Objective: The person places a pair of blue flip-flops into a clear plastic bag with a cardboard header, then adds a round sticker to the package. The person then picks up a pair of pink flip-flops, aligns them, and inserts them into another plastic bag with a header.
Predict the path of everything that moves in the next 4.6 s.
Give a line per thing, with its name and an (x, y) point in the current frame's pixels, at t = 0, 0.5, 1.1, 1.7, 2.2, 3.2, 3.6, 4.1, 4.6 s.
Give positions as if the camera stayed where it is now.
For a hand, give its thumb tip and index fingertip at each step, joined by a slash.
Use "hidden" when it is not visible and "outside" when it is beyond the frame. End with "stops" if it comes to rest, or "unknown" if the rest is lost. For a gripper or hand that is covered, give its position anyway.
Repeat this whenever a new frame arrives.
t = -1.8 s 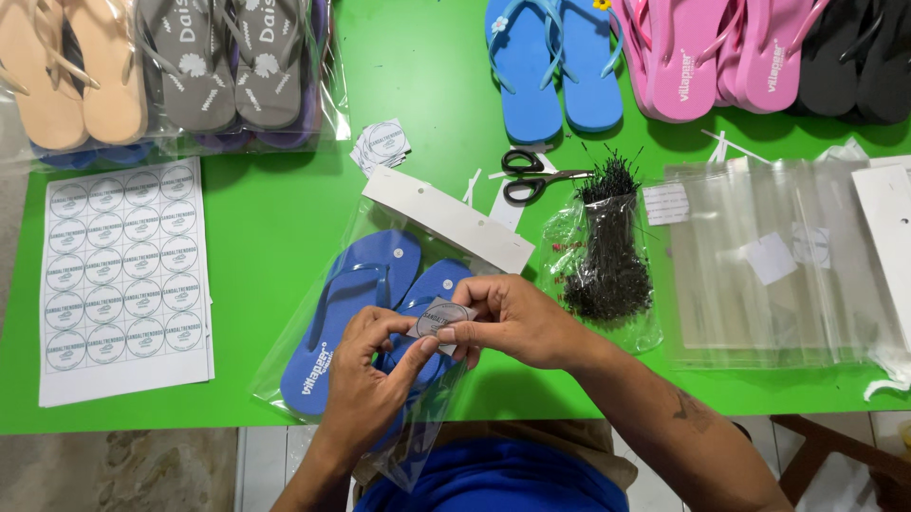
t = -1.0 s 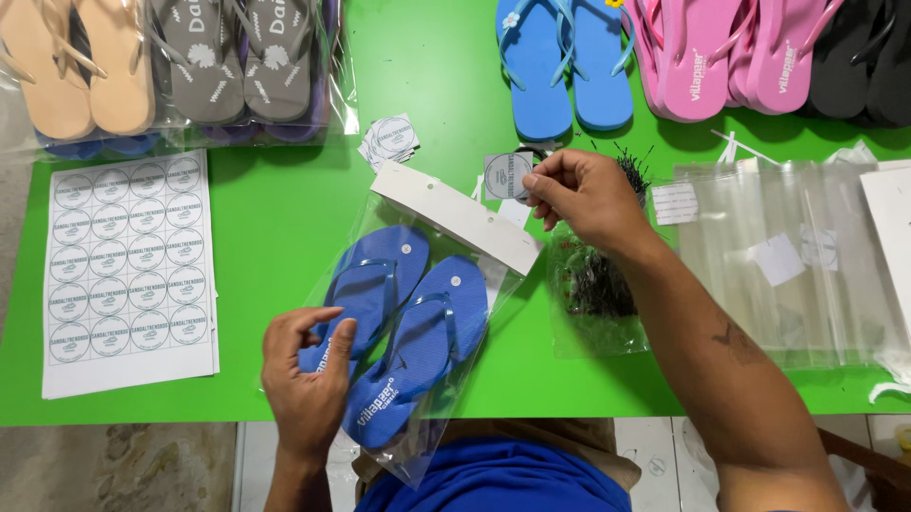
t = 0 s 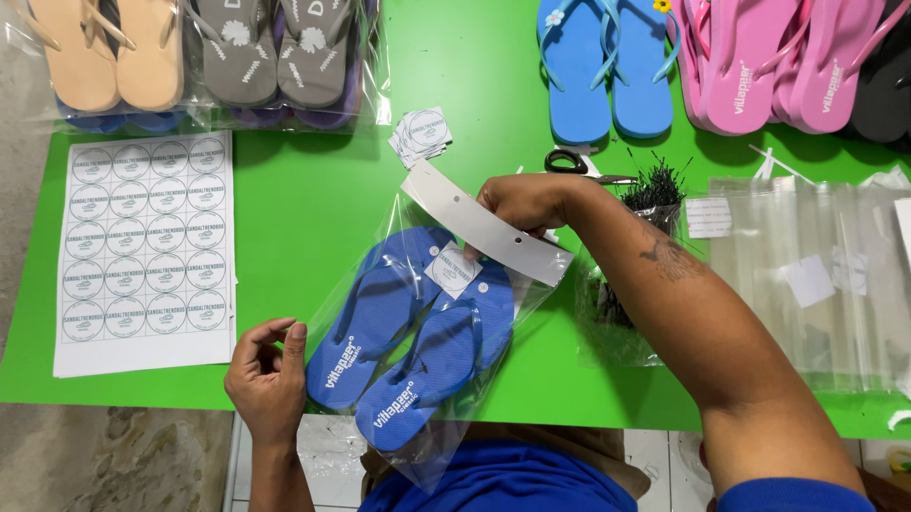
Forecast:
clear bag of dark blue flip-flops with white header: (427, 321) (426, 320) (442, 301) (446, 297) (446, 288) (459, 291) (458, 294) (449, 298) (442, 326)
single sticker with round logo: (453, 269) (457, 244) stops
left hand: (300, 327)/(290, 322) (305, 331)/(290, 340) (335, 270)/(324, 257) (378, 180)/(374, 183) (371, 187)/(375, 178) (379, 182)/(383, 186) (380, 184)/(383, 190) (375, 180)/(388, 184) (377, 199)/(380, 205)
right hand: (476, 252)/(480, 250) (536, 254)/(546, 240) (536, 156)/(561, 144) (522, 182)/(538, 154) (521, 181)/(522, 175) (533, 167)/(527, 181) (527, 171)/(526, 184) (536, 168)/(513, 181) (522, 159)/(535, 151)

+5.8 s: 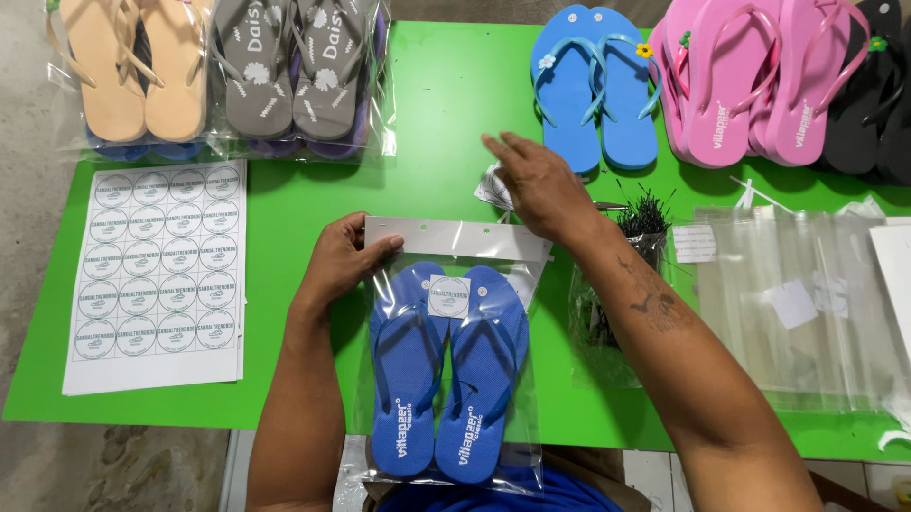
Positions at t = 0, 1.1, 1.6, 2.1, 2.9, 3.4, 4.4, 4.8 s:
clear bag of dark blue flip-flops with white header: (448, 350) (440, 302) (521, 146) (466, 78) (453, 73) (462, 72) (473, 79) (473, 79)
left hand: (397, 239)/(395, 234) (341, 247)/(351, 260) (445, 239)/(430, 201) (428, 176)/(388, 150) (455, 192)/(435, 152) (453, 192)/(436, 154) (397, 174)/(384, 156) (459, 206)/(459, 156)
right hand: (495, 173)/(487, 140) (510, 395)/(505, 334) (557, 245)/(563, 195) (517, 123)/(534, 109) (492, 67)/(513, 16) outside (533, 276)/(528, 246) (522, 303)/(522, 295)

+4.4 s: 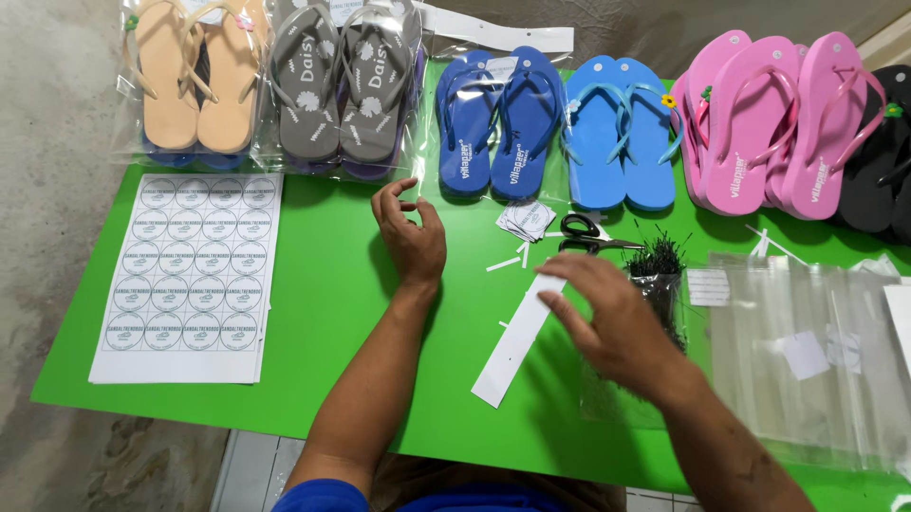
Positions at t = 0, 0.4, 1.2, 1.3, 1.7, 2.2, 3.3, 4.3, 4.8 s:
left hand: (423, 198)/(412, 181) (479, 231)/(482, 185) (533, 201)/(513, 156) (557, 190)/(544, 140) (543, 175)/(536, 135) (534, 155)/(492, 116) (500, 203)/(492, 159) (513, 234)/(501, 206) (516, 273)/(524, 256)
right hand: (547, 301)/(544, 272) (535, 327)/(536, 319) (544, 330)/(548, 326) (544, 332)/(548, 330) (541, 332)/(545, 328) (538, 337)/(542, 331) (535, 343)/(541, 336) (534, 350)/(538, 337) (530, 344)/(539, 315)

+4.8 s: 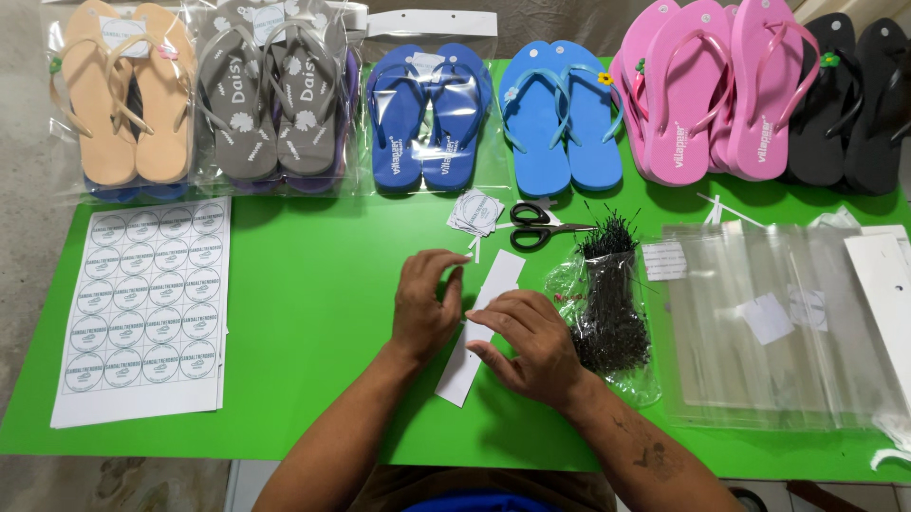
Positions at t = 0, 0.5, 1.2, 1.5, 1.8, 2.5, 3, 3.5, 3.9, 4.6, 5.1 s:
long white cardboard strip: (478, 329) (478, 329) (478, 329) (478, 329) (478, 329) (478, 329) (508, 334) (533, 318) (526, 313) stops
left hand: (457, 275)/(462, 258) (496, 309)/(501, 293) (509, 326)/(522, 307) (508, 322)/(521, 307) (509, 320)/(523, 305) (511, 331)/(526, 313) (477, 338)/(489, 275) (505, 308)/(508, 268) (503, 294)/(494, 260) (451, 247)/(451, 241) (448, 245)/(450, 239)
right hand: (468, 347)/(474, 317) (439, 376)/(417, 355) (409, 409)/(425, 381) (419, 403)/(403, 380) (429, 407)/(399, 388) (419, 415)/(450, 403) (448, 391)/(486, 391) (465, 368)/(500, 372) (465, 354)/(494, 360) (473, 318)/(496, 331) (470, 329)/(495, 343)

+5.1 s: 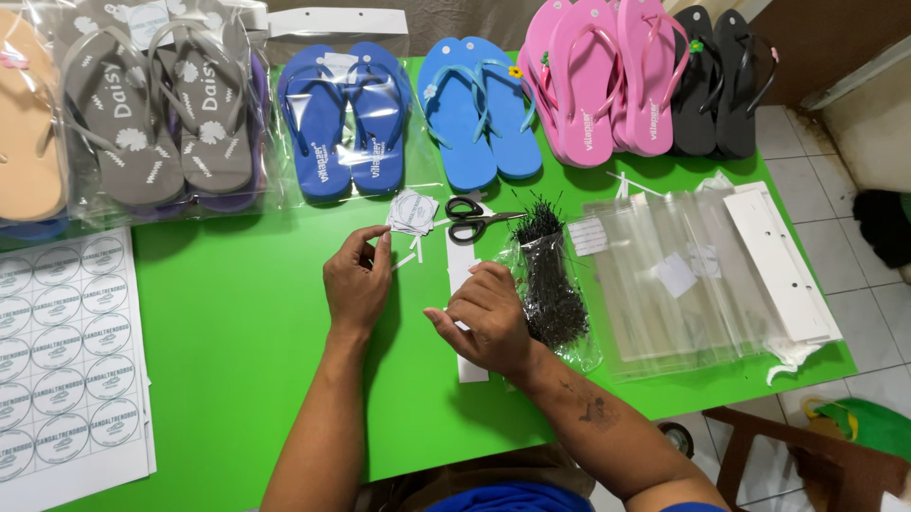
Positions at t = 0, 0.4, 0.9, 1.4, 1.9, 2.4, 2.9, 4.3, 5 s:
pink left-foot flip-flop: (584, 81) (584, 81) (584, 81) (584, 81) (603, 79) (470, 134) (318, 385) stops
pink right-foot flip-flop: (646, 70) (646, 70) (646, 70) (646, 70) (656, 55) (541, 101) (367, 333) (376, 329) (376, 329)
left hand: (386, 235)/(387, 230) (387, 236)/(388, 230) (391, 236)/(390, 230) (394, 236)/(392, 230) (392, 232)/(392, 228) (340, 224)/(343, 215) (192, 261)/(189, 252) (222, 250)/(218, 244) (221, 252)/(220, 247)
right hand: (427, 313)/(452, 323) (418, 321)/(444, 327) (508, 251)/(517, 265) (622, 108)/(661, 97) (636, 69)/(651, 73) (534, 133)/(553, 147) (346, 354)/(354, 337) (393, 316)/(403, 314) (399, 314)/(408, 319)

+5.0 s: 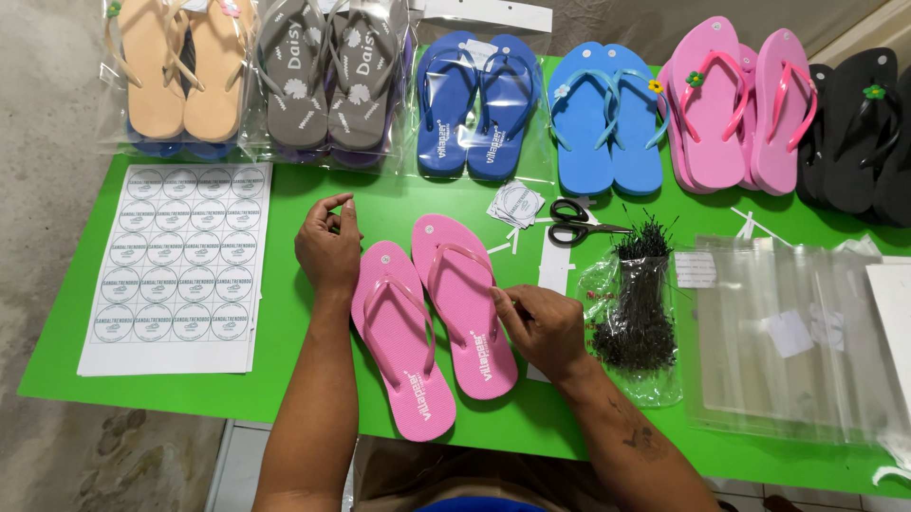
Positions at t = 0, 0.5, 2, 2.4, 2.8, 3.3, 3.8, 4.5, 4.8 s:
pink left-foot flip-flop: (401, 340) (401, 340) (406, 284) (396, 276) (387, 273) (395, 281) (398, 283) (410, 283) (408, 284)
pink right-foot flip-flop: (464, 306) (464, 306) (483, 294) (489, 280) (488, 282) (482, 297) stops
left hand: (350, 202)/(349, 198) (356, 205)/(355, 201) (398, 237)/(381, 242) (387, 229)/(370, 233) (372, 224)/(366, 220) (396, 238)/(379, 225) (409, 227)/(410, 221) (406, 230)/(406, 217) (405, 229)/(405, 213)
right hand: (493, 294)/(499, 301) (503, 281)/(509, 290) (501, 267)/(514, 271) (508, 267)/(520, 271) (506, 269)/(518, 271) (494, 276)/(509, 273) stops

